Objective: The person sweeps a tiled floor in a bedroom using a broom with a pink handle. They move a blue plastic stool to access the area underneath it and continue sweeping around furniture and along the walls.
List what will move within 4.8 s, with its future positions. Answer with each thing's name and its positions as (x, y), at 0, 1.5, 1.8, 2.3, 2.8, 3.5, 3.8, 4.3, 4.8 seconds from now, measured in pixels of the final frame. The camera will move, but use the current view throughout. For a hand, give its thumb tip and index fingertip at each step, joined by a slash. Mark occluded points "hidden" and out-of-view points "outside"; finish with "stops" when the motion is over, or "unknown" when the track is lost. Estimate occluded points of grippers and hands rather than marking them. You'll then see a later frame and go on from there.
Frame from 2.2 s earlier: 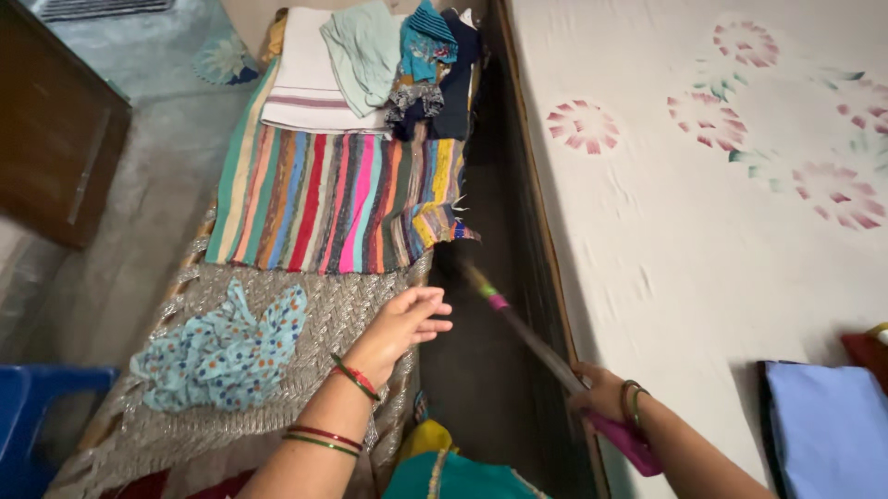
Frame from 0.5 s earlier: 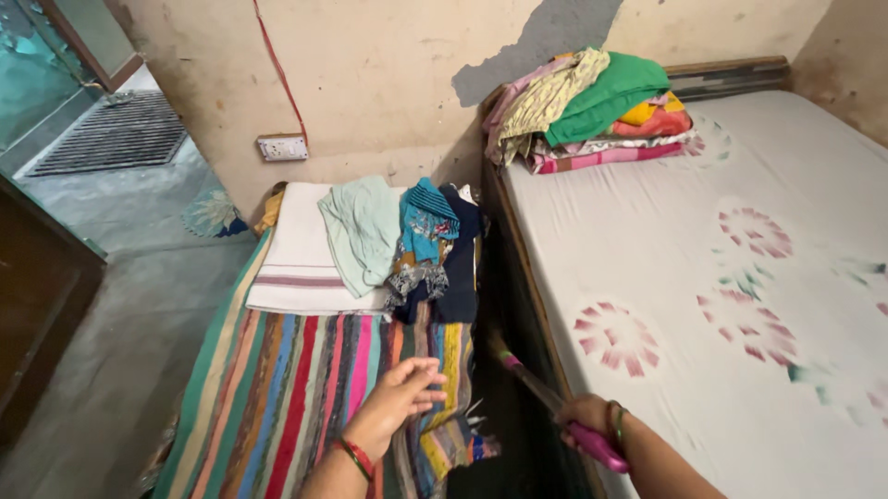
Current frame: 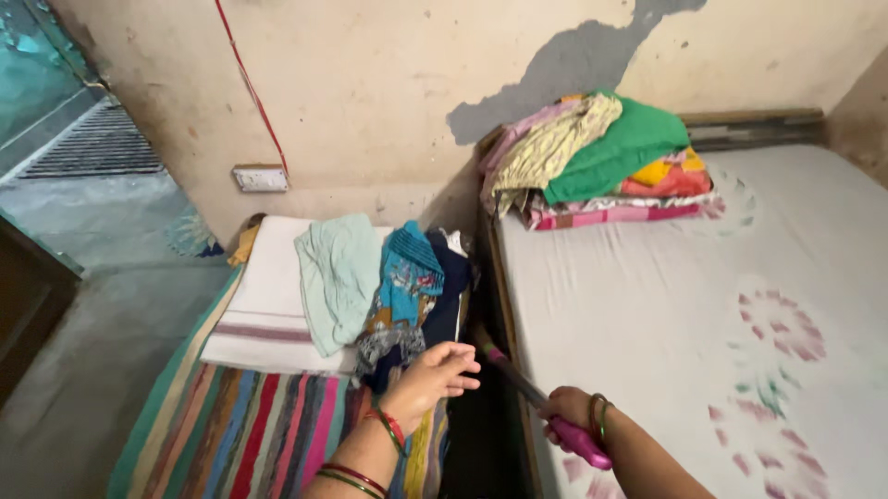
broom with pink handle: (516, 378) (518, 313) (496, 308) (515, 310) (522, 374) (504, 465) (549, 482) outside outside
left hand: (465, 355)/(474, 354) (470, 232)/(472, 237) (435, 241)/(438, 248) (444, 246)/(448, 252) (463, 309)/(465, 312) (442, 392)/(446, 389) (412, 468)/(419, 463) outside outside
right hand: (541, 412)/(542, 413) (532, 344)/(533, 338) (501, 338)/(507, 332) (539, 347)/(538, 339) (573, 410)/(560, 390) outside/(548, 476) outside outside outside

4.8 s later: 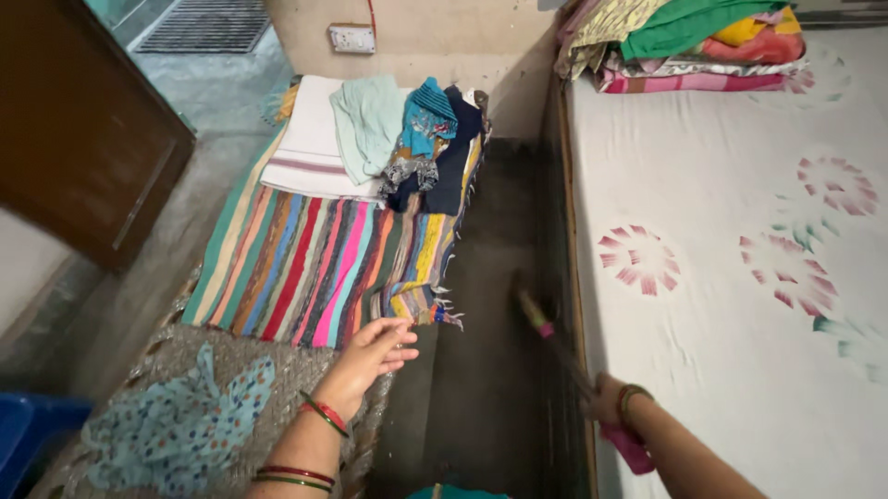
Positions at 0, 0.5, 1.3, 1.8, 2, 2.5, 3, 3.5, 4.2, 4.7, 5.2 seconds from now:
broom with pink handle: (569, 360) (520, 434) outside outside outside outside outside outside outside outside outside
left hand: (399, 329)/(408, 325) (401, 400)/(411, 390) outside outside outside outside outside outside outside outside outside
right hand: (587, 412)/(594, 394) (569, 485)/(565, 454) outside outside outside outside outside outside outside outside outside

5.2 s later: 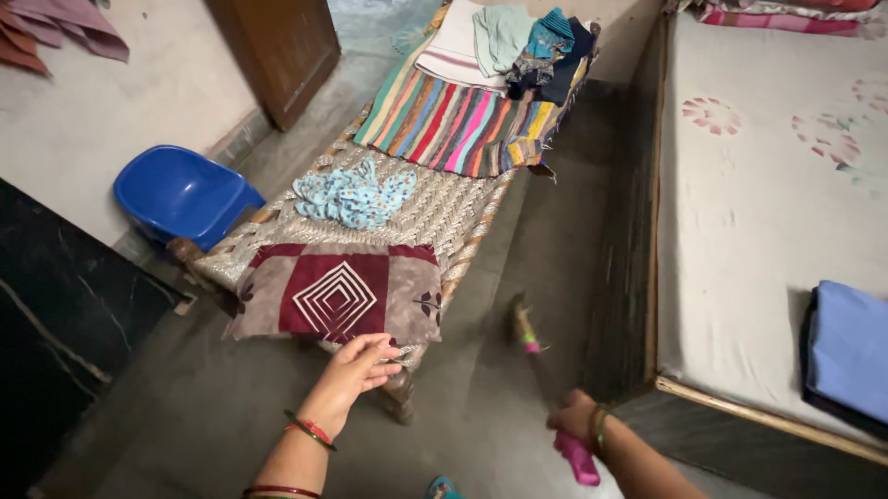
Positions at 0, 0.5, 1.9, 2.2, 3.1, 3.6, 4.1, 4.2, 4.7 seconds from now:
broom with pink handle: (542, 377) (537, 397) (446, 260) (355, 223) (88, 230) outside (50, 248) (58, 271) (15, 460)
left hand: (377, 343)/(390, 340) (396, 389)/(406, 382) (246, 367)/(264, 359) (139, 339)/(164, 330) outside/(1, 380) outside (6, 363)/(39, 364) outside/(16, 356) outside
right hand: (549, 421)/(557, 409) (559, 451)/(563, 437) (408, 273)/(408, 275) (291, 235)/(303, 236) (84, 262)/(87, 270) (11, 254)/(19, 259) (78, 270)/(92, 274) (80, 291)/(96, 295) (62, 431)/(83, 431)

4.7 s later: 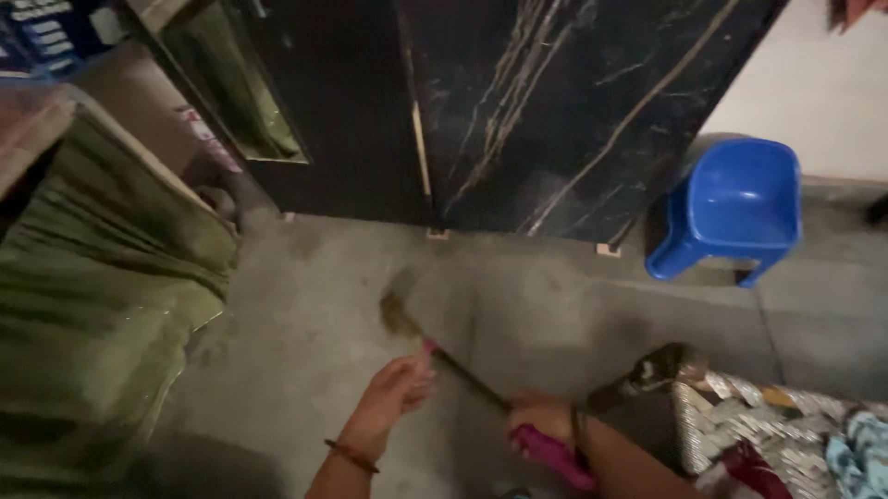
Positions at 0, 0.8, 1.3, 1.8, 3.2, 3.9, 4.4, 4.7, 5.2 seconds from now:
broom with pink handle: (469, 377) (638, 337) (550, 302) (483, 271) (633, 272) (663, 308) (686, 327) (731, 325) (755, 150)
left hand: (416, 360)/(424, 363) (505, 298)/(504, 301) (510, 253)/(509, 258) (429, 187)/(434, 199) (536, 162)/(538, 174) (600, 177)/(603, 187) (618, 164)/(621, 176) (611, 191)/(614, 197) (742, 178)/(776, 149)
right hand: (505, 423)/(502, 409) (635, 371)/(629, 367) (569, 339)/(568, 335) (517, 299)/(514, 293) (647, 297)/(637, 303) (669, 337)/(658, 345) (694, 363)/(684, 368) (710, 347)/(704, 353) (856, 101)/(770, 130)

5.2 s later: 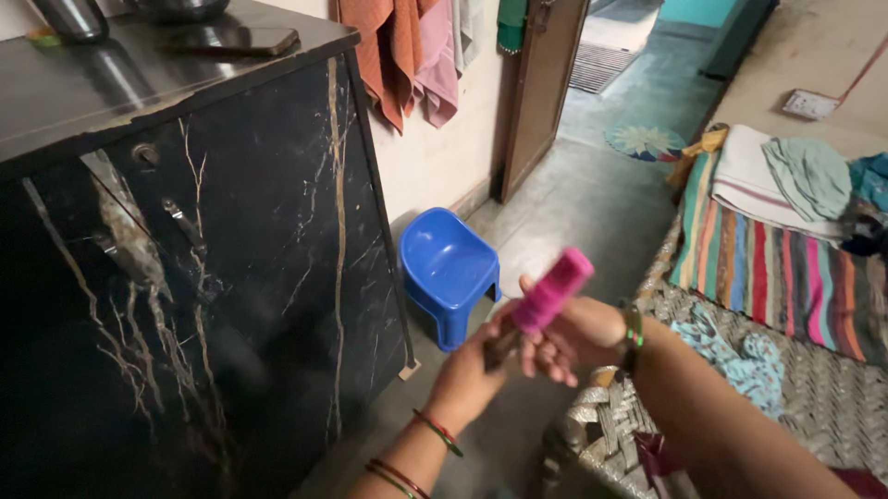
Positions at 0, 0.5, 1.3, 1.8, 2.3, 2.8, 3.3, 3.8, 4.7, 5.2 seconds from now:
broom with pink handle: (502, 344) (459, 256) (423, 193) (412, 219) (388, 220) (395, 231) (439, 219) (465, 194) (512, 223) (499, 258)
blue plastic stool: (448, 268) (448, 268) (448, 268) (448, 268) (450, 271) (456, 278) (490, 279) (498, 248) (568, 274) (545, 306)
left hand: (513, 363)/(500, 317) (489, 245)/(477, 241) (440, 183)/(434, 183) (425, 218)/(419, 219) (398, 218)/(393, 219) (407, 229)/(400, 229) (451, 219)/(446, 218) (479, 195)/(474, 192) (520, 237)/(532, 199) (505, 268)/(510, 249)
right hand: (533, 280)/(497, 326) (491, 278)/(489, 294) (487, 241)/(488, 250) (422, 228)/(436, 246) (384, 244)/(408, 254) (431, 255)/(441, 259) (500, 264)/(507, 271) (491, 240)/(508, 234) (558, 274)/(564, 248) (524, 302)/(526, 273)

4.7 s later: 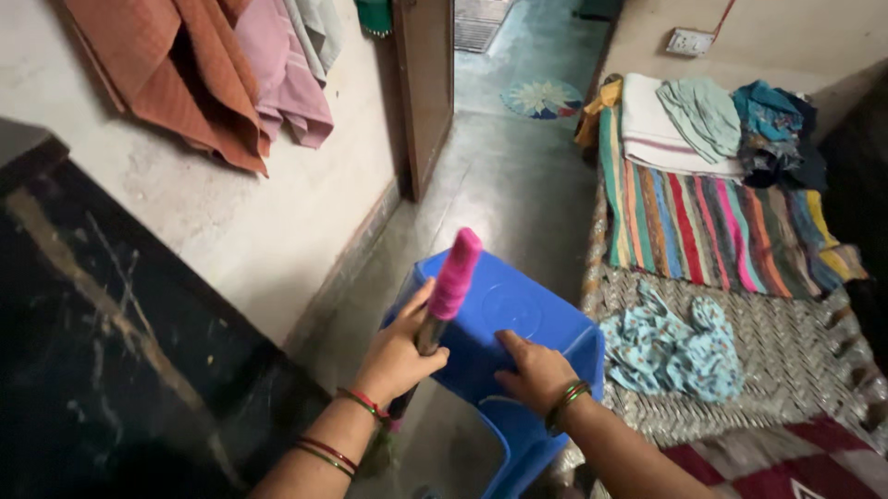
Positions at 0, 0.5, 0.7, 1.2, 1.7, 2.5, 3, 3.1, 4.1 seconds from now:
broom with pink handle: (427, 340) (425, 406) (417, 405) (394, 430) (381, 480) (392, 459) (395, 396) (393, 394) outside
blue plastic stool: (506, 347) (491, 400) (482, 404) (462, 395) (467, 409) (470, 392) (445, 391) (439, 397) outside
left hand: (444, 357)/(446, 298) (436, 422)/(435, 385) (427, 423)/(428, 376) (408, 445)/(400, 405) (410, 497)/(399, 432) (420, 476)/(406, 419) (415, 420)/(393, 384) (415, 423)/(392, 389) outside
right hand: (500, 377)/(499, 336) (470, 439)/(462, 393) (464, 446)/(453, 394) (479, 323)/(470, 347) (495, 250)/(488, 257) (467, 259)/(470, 251) (463, 445)/(401, 387) (449, 448)/(407, 389) outside

